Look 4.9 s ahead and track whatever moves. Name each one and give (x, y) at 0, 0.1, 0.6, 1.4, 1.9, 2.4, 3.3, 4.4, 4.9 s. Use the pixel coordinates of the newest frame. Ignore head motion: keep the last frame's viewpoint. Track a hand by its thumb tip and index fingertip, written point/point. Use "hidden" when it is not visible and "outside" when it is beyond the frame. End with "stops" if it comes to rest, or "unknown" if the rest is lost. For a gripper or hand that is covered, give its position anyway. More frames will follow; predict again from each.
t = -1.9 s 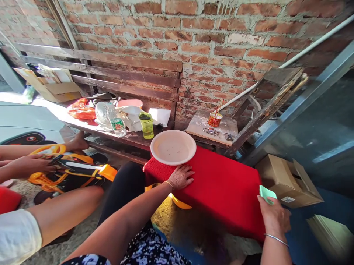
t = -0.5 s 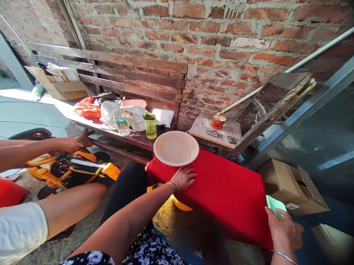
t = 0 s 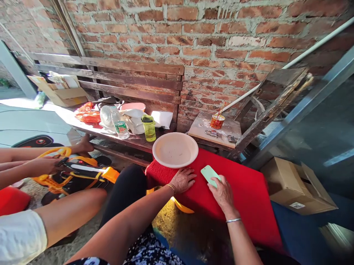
mint green scrub brush: (211, 176) (234, 179) (219, 175) (227, 179) (221, 179) (215, 178) (200, 175) hidden (206, 157)
left hand: (194, 181)/(197, 177) (194, 181)/(197, 177) (194, 181)/(197, 176) (195, 181)/(197, 176) (192, 177)/(193, 172) (188, 176)/(191, 173) (187, 177)/(193, 170) (194, 180)/(192, 179) (192, 182)/(192, 182)
right hand: (210, 182)/(211, 179) (231, 185)/(233, 184) (216, 181)/(218, 180) (224, 183)/(226, 182) (219, 183)/(222, 180) (211, 182)/(214, 181) (199, 179)/(201, 178) unknown

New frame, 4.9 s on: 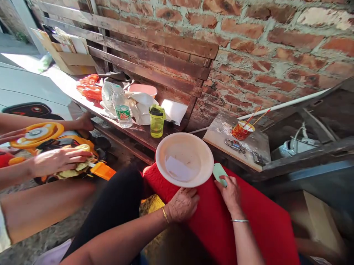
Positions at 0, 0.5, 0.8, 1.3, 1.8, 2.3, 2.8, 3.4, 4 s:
mint green scrub brush: (220, 174) (223, 185) (225, 194) (290, 241) (276, 232) (221, 209) (267, 235) (286, 239) (232, 207)
left hand: (197, 203)/(196, 202) (195, 202)/(196, 201) (194, 199)/(197, 198) (193, 196)/(196, 196) (192, 195)/(196, 195) stops

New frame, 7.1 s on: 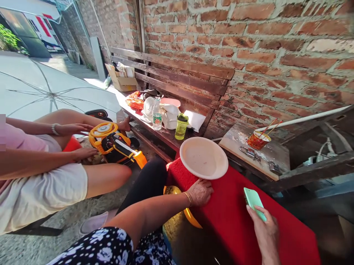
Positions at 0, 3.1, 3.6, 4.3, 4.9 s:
mint green scrub brush: (254, 202) outside outside outside (269, 230)
right hand: (250, 203)/(254, 207) outside unknown

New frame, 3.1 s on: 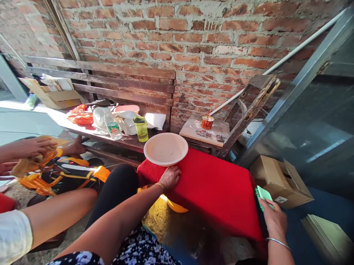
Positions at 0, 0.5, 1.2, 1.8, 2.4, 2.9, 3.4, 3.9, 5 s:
mint green scrub brush: (264, 197) (263, 196) (261, 194) (224, 181) (204, 175) (254, 193) (216, 193) (222, 194) (267, 215)

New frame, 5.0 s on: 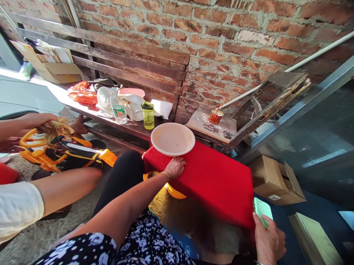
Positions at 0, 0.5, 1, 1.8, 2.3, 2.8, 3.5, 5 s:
mint green scrub brush: (263, 211) (239, 199) (239, 200) (257, 205) (250, 205) (262, 209) (219, 182) (190, 169)
left hand: (183, 166)/(185, 166) (182, 166)/(185, 166) (182, 166)/(185, 166) (182, 166)/(185, 166) (182, 166)/(185, 166) (182, 166)/(185, 166) (182, 166)/(185, 166) (172, 150)/(171, 149)
right hand: (256, 210)/(259, 215) (236, 203)/(238, 203) (237, 204)/(240, 205) (251, 205)/(255, 209) (247, 208)/(250, 211) (254, 207)/(258, 212) (216, 187)/(219, 188) (186, 175)/(192, 175)

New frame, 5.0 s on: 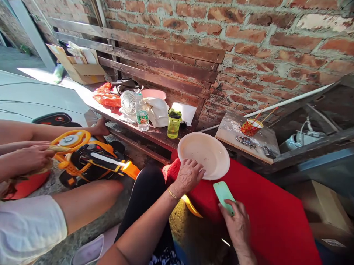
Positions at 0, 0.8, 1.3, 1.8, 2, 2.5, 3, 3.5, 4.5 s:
mint green scrub brush: (224, 196) (218, 196) (214, 201) (220, 197) (218, 189) (222, 186) (225, 186) (239, 194) (233, 186)
left hand: (204, 171)/(202, 169) (204, 173)/(200, 175) (206, 175)/(201, 176) (206, 176)/(201, 177) (206, 175)/(200, 177) (206, 176)/(201, 177) (221, 197)/(219, 193) (218, 197)/(218, 188) (213, 198)/(217, 189)
right hand: (221, 206)/(225, 202) (215, 203)/(220, 201) (214, 211)/(218, 206) (218, 205)/(222, 202) (214, 197)/(219, 195) (215, 187)/(221, 190) (220, 189)/(224, 191) (235, 198)/(237, 198) (232, 193)/(233, 189)

